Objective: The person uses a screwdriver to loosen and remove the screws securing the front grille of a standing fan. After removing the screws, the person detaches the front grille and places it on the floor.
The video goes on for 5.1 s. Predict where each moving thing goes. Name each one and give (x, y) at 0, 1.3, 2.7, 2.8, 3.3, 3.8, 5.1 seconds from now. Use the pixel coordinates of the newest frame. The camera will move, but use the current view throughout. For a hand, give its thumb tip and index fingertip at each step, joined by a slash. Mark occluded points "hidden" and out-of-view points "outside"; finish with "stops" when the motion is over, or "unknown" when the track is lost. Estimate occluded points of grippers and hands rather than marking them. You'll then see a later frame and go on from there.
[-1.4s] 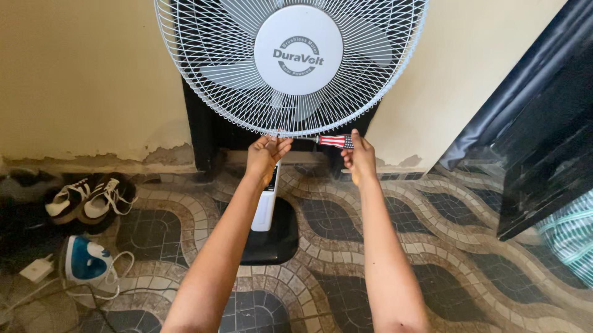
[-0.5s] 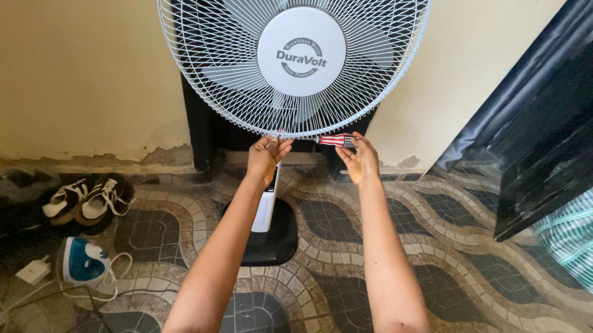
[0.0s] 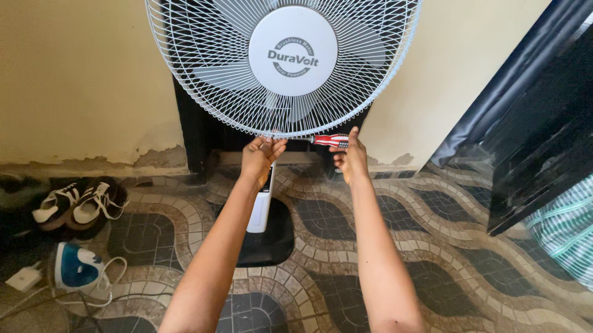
right hand: (354, 129)/(340, 138) (346, 134)/(343, 135) (346, 134)/(341, 145) (349, 135)/(342, 147) (345, 138)/(340, 133) (353, 132)/(343, 139) (349, 141)/(348, 127)

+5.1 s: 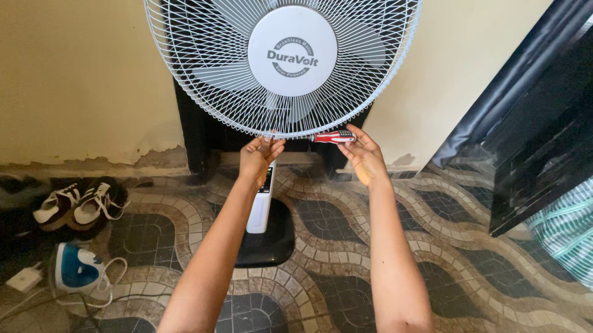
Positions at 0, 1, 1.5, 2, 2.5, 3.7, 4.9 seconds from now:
screwdriver with American flag handle: (322, 137) (322, 141) (322, 139) (323, 138) (322, 139) (340, 138) (356, 156)
left hand: (268, 136)/(276, 137) (269, 138)/(276, 137) (268, 137)/(276, 136) (268, 137)/(275, 135) (268, 138)/(275, 137) (268, 139)/(272, 135) (204, 92)/(166, 63)
right hand: (349, 142)/(348, 127) (352, 138)/(342, 137) (354, 133)/(346, 129) (356, 129)/(347, 136) (354, 142)/(346, 128) (370, 129)/(371, 124) (354, 113)/(367, 99)

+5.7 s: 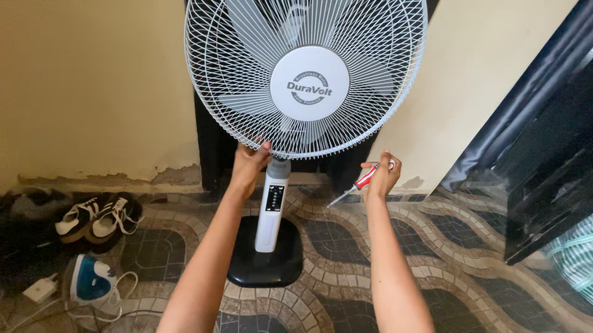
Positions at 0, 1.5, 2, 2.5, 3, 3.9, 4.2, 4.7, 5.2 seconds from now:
screwdriver with American flag handle: (359, 184) (331, 164) stops
left hand: (269, 143)/(258, 132) (284, 155)/(290, 155) stops
right hand: (389, 150)/(384, 152) (364, 154)/(357, 159) (358, 156)/(357, 155) (361, 149)/(357, 163) (364, 151)/(352, 155) (355, 158)/(351, 154) (360, 152)/(356, 155) (359, 159)/(354, 154) (360, 156)/(354, 160)

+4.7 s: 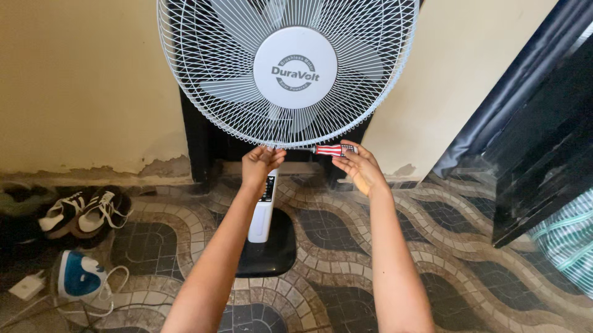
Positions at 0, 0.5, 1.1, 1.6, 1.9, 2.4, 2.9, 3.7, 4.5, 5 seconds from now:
left hand: (269, 147)/(276, 151) (267, 147)/(275, 149) (269, 147)/(277, 149) (268, 147)/(277, 149) (269, 147)/(276, 148) (268, 147)/(276, 148) (267, 147)/(276, 149) (269, 147)/(277, 148) (269, 146)/(277, 147) (264, 152)/(263, 140)
right hand: (347, 147)/(341, 142) (348, 144)/(342, 148) (347, 147)/(337, 153) (340, 156)/(341, 145) (344, 150)/(341, 152) (347, 150)/(347, 139) (351, 143)/(342, 154) (343, 157)/(341, 145) (348, 148)/(345, 140) (355, 148)/(355, 140)

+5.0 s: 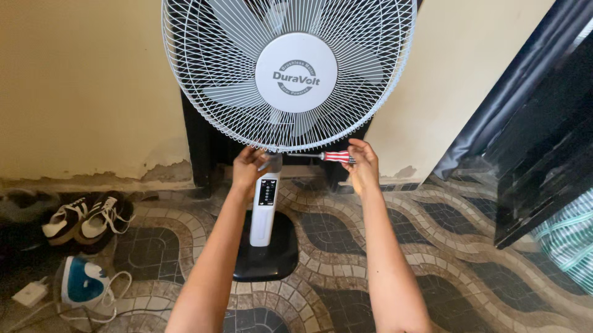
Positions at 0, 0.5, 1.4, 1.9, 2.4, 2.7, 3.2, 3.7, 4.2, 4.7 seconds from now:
screwdriver with American flag handle: (328, 156) (351, 156) (366, 140) (353, 157) (330, 165) (323, 159) stops
left hand: (263, 156)/(261, 144) (177, 77)/(142, 61) (200, 55)/(156, 14) (162, 83)/(127, 77) (268, 166)/(268, 157) (275, 160)/(275, 156) (272, 157)/(274, 155) stops
right hand: (352, 150)/(352, 143) (360, 114)/(375, 97) (370, 102)/(388, 81) (378, 120)/(373, 123) (357, 155)/(361, 159) (348, 152)/(352, 156) (344, 146)/(347, 150) (344, 147)/(340, 155) (345, 153)/(338, 154) (343, 154)/(339, 150)

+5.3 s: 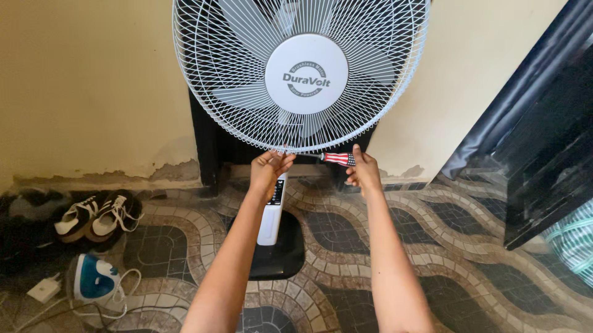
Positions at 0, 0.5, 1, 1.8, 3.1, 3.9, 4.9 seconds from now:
right hand: (356, 147)/(350, 161) (356, 155)/(349, 145) (347, 153)/(347, 159) (350, 149)/(345, 148) (352, 157)/(348, 153) (360, 147)/(348, 154) (359, 146)/(352, 151)

